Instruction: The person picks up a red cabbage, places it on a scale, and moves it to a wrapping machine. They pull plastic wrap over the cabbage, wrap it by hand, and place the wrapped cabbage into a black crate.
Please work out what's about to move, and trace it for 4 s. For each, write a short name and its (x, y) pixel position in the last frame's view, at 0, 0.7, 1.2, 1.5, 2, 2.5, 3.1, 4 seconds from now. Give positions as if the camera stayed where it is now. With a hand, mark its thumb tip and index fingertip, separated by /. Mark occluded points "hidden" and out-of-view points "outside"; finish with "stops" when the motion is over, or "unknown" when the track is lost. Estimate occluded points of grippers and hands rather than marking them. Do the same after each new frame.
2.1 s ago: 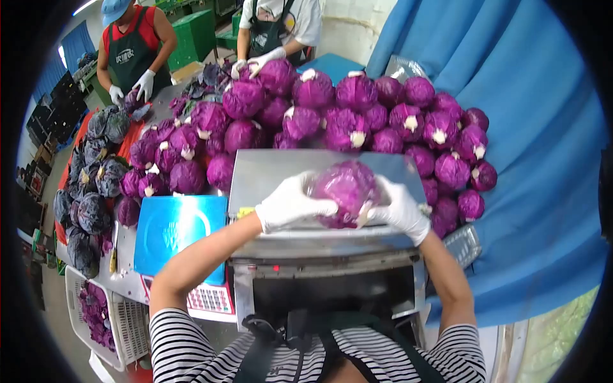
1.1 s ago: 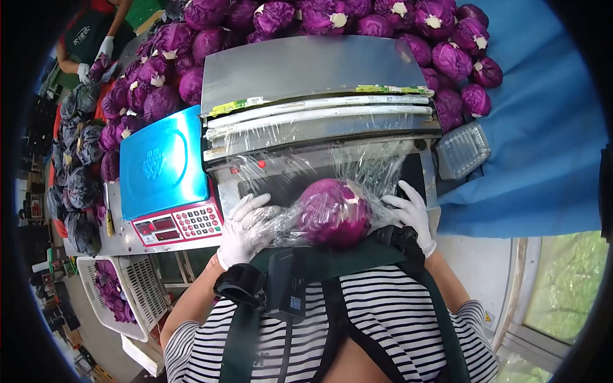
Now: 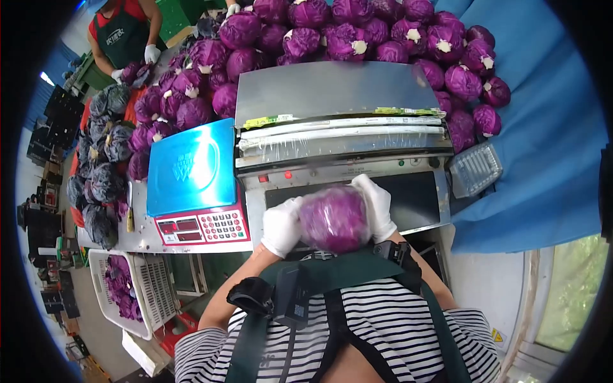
red cabbage: (334, 219) (329, 266) (352, 305) (391, 327) (415, 317) (424, 313) (428, 313) hidden
red cabbage: (444, 43) (444, 43) (444, 43) (444, 43) (444, 43) (444, 43) (444, 43) (475, 61)
clear plastic wrap sheet: (334, 216) (324, 254) (354, 299) (393, 325) (415, 317) (424, 313) (428, 313) hidden
left hand: (307, 209)/(304, 206) (349, 212)/(329, 207) (375, 283)/(377, 295) (397, 306)/(395, 312) (414, 300)/(410, 296) (349, 282)/(344, 283) (379, 283)/(375, 279) (303, 170)/(311, 166)
right hand: (346, 186)/(352, 188) (319, 222)/(299, 217) (378, 281)/(387, 256) (397, 340)/(409, 304) (425, 326)/(418, 316) (431, 311)/(423, 322) (432, 312)/(432, 318) (472, 45)/(503, 56)

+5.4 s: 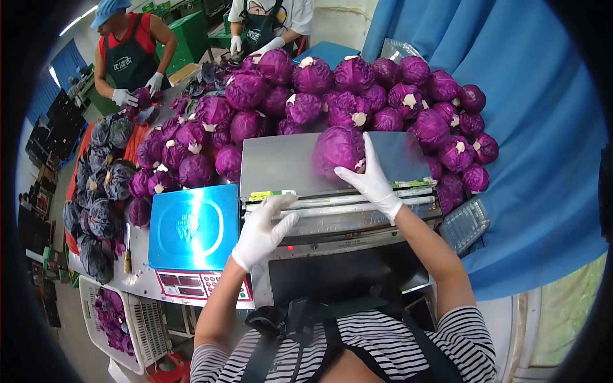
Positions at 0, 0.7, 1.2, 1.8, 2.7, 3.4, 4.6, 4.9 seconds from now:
red cabbage: (339, 152) (340, 152) (340, 152) (341, 153) (348, 291) (349, 300) (336, 345) (361, 364)
clear plastic wrap sheet: hidden (348, 215) (355, 230) (340, 145) (354, 282) (349, 299) (336, 342) (362, 362)
left hand: (296, 218)/(290, 202) (288, 219)/(282, 222) (262, 247)/(255, 263) (326, 170)/(317, 128) (292, 308)/(300, 288) (272, 281)/(278, 293) (387, 343)/(383, 343) (393, 364)/(387, 371)
right hand: (337, 171)/(363, 134) (399, 208)/(413, 208) (442, 233)/(449, 241) (361, 187)/(355, 131) (405, 279)/(402, 256) (414, 272)/(411, 283) (350, 317)/(334, 309) (376, 352)/(373, 340)

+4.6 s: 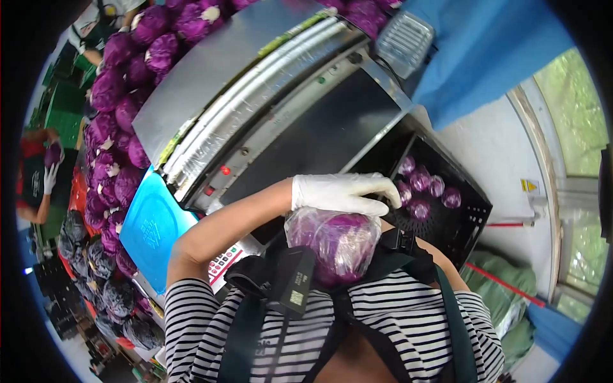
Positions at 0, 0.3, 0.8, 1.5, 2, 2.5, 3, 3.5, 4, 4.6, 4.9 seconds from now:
red cabbage: (332, 244) (384, 247) (449, 222) (460, 210) (493, 201) hidden hidden hidden hidden hidden hidden
red cabbage: outside outside outside outside outside outside outside (133, 225) (151, 242) (151, 256) (149, 253)
clear plastic wrap sheet: (332, 239) (382, 244) (449, 222) (460, 210) (493, 201) hidden hidden hidden hidden hidden hidden
left hand: (389, 209)/(388, 209) (419, 228)/(418, 240) (446, 186)/(441, 186) (358, 223)/(354, 227) (426, 169)/(427, 163) (187, 161)/(199, 150) (186, 183)/(190, 173) (132, 255)/(126, 244) (157, 267)/(144, 263) (168, 302)/(169, 293) (155, 251)/(152, 263)
right hand: (324, 201)/(303, 203) (394, 222)/(383, 209) (460, 228)/(450, 214) (467, 208)/(461, 207) (469, 166)/(464, 150) outside outside (118, 229)/(114, 211) (149, 243)/(132, 224) (161, 252)/(124, 236) (167, 253)/(132, 234)

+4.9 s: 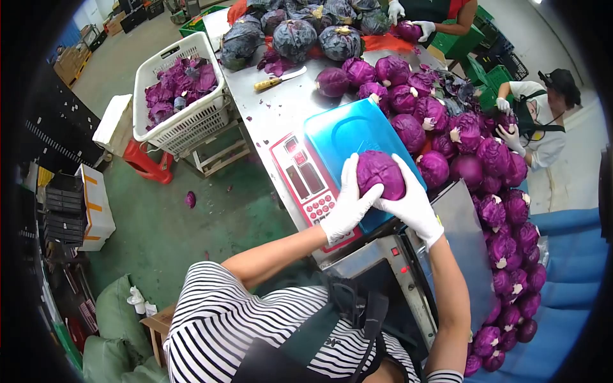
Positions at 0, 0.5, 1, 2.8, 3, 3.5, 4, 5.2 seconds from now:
red cabbage: (379, 177) (477, 229) (484, 265) (479, 270) (482, 271) (394, 339) (392, 337) (386, 342)
clear plastic wrap sheet: hidden hidden hidden (472, 269) (478, 272) (407, 327) (401, 330) (385, 342)
left hand: (382, 190)/(357, 156) (462, 256)/(468, 197) (461, 277)/(484, 235) (481, 248)/(487, 243) (464, 273)/(493, 245) (414, 322)/(380, 323) (361, 302)/(401, 306) (392, 301)/(374, 299)
right hand: (376, 205)/(397, 157) (460, 252)/(496, 216) (481, 276)/(494, 255) (490, 283)/(496, 265) (469, 292)/(499, 268) (423, 339)/(396, 332) (389, 360)/(390, 351) (413, 363)/(406, 369)

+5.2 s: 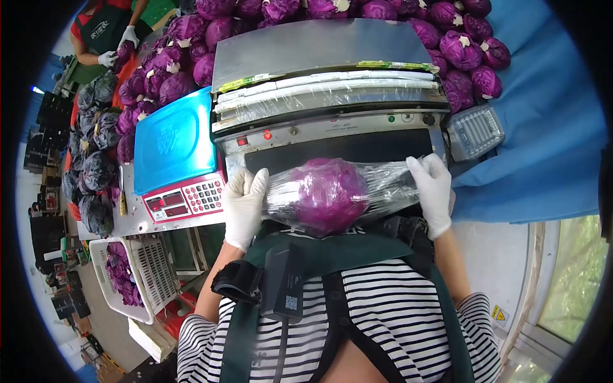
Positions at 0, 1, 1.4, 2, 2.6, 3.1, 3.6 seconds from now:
red cabbage: (331, 194) (311, 226) (313, 236) (383, 286) (408, 299) (406, 292) hidden
clear plastic wrap sheet: (335, 193) (302, 216) (315, 233) (383, 286) (408, 299) (406, 292) hidden
left hand: (267, 174)/(254, 195) (293, 144)/(264, 143) (363, 212)/(366, 234) (403, 258)/(390, 271) (375, 267)/(371, 266) (371, 268)/(363, 261) (306, 30)/(316, 35)
right hand: (413, 160)/(418, 172) (281, 178)/(271, 184) (325, 209)/(304, 197) (383, 313)/(412, 270) (414, 307)/(412, 301) (417, 296)/(406, 293) (466, 119)/(488, 78)

